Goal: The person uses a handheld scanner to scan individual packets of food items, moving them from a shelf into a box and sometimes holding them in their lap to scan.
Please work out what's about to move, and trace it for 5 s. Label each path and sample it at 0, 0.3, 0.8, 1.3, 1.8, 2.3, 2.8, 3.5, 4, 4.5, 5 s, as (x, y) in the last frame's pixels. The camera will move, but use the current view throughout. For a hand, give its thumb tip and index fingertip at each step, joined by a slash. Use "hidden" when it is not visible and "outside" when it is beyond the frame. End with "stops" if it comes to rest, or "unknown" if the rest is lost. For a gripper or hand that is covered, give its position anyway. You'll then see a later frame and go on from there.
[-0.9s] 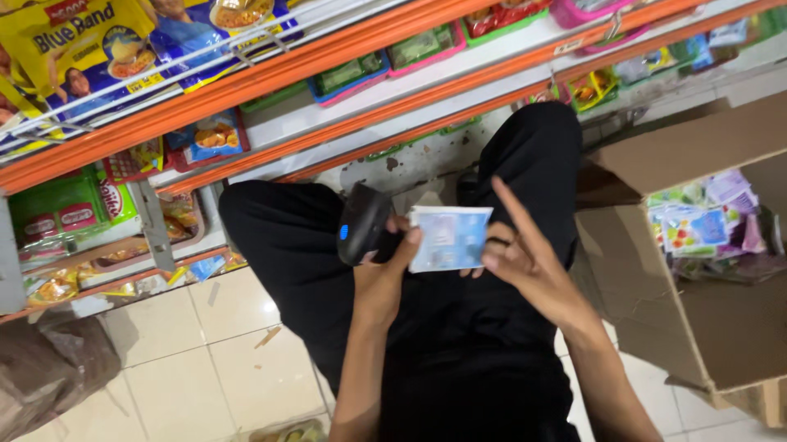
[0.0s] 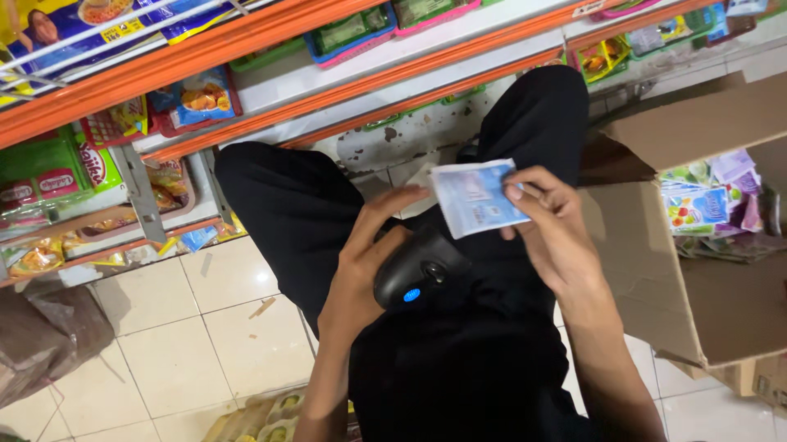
black handheld barcode scanner: (416, 273) (337, 196) outside outside outside (320, 49) (707, 261) (703, 263) (665, 236) (570, 267) (473, 251)
blue Nutrijell packets: (480, 198) (447, 198) hidden hidden hidden hidden hidden hidden hidden hidden hidden
blue Nutrijell packets: (695, 209) (695, 209) (695, 209) (695, 209) (695, 209) (695, 209) (695, 209) (689, 191) (778, 169) (658, 302) (536, 309)
left hand: (426, 253)/(411, 241) (419, 199)/(402, 193) (42, 92)/outside outside outside (322, 57)/outside (686, 241)/(738, 236) (673, 246)/(717, 239) (693, 249)/(697, 221) (599, 307)/(597, 282) (510, 301)/(509, 288)
right hand: (510, 189)/(505, 180) (472, 211)/(452, 203) outside unknown

